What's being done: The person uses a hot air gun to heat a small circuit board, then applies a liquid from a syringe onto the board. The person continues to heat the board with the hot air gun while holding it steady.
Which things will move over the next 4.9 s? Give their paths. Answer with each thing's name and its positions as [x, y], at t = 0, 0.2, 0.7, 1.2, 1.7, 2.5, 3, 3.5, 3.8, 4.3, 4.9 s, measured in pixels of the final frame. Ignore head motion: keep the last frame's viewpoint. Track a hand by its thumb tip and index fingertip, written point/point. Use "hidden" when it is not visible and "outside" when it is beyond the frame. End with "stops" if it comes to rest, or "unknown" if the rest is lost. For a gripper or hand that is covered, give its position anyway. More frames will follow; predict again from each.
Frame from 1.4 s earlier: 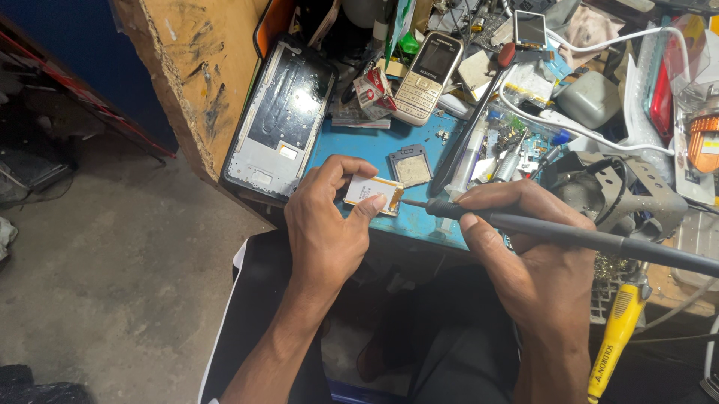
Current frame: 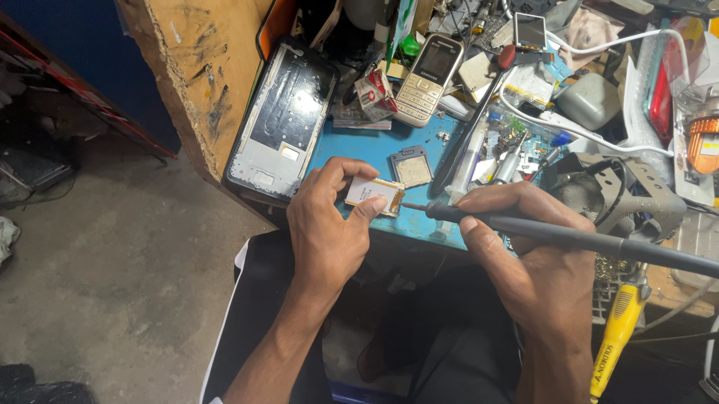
grey soldering iron: [559, 235] [560, 235] [559, 234] [579, 228] [581, 268] [569, 243] [559, 250] stops
small white LCD module with orange ribbon: [374, 195] [374, 195] [371, 195] [359, 192] [381, 208] [346, 217] [370, 217] stops
left hand: [387, 199]/[370, 175] [386, 198]/[368, 176] [384, 195]/[366, 175] [374, 189]/[364, 173] [395, 204]/[380, 185] [355, 193]/[367, 180] [369, 203]/[382, 190] stops
right hand: [467, 222]/[468, 203] [466, 224]/[467, 206] [468, 223]/[471, 204] [509, 210]/[513, 191] [472, 205]/[479, 186] [483, 212]/[488, 192] [469, 227]/[468, 204] [466, 231]/[463, 210] stops

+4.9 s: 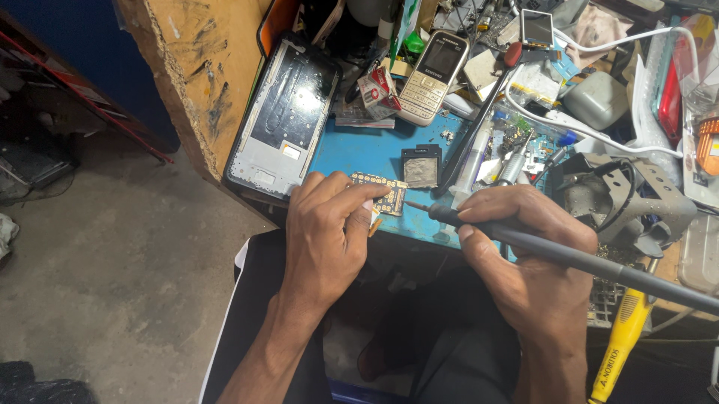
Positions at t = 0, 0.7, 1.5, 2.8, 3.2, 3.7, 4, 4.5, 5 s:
small white LCD module with orange ribbon: [372, 218] [373, 217] [372, 217] [373, 217] [375, 218] [375, 218] [374, 217] [374, 217] [346, 211]
right hand: [467, 229]/[466, 213] [465, 225]/[484, 212] [468, 231]/[479, 219] [470, 230]/[481, 215] [471, 230]/[483, 217] [471, 233]/[483, 220] [470, 232]/[483, 219] [471, 233]/[483, 218] [463, 235]/[477, 221]

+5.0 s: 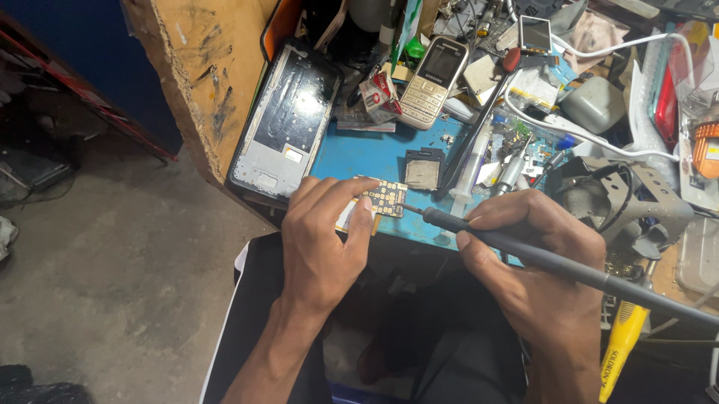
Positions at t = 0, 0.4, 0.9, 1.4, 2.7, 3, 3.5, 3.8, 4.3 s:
small white LCD module with orange ribbon: [348, 214] [335, 197] stops

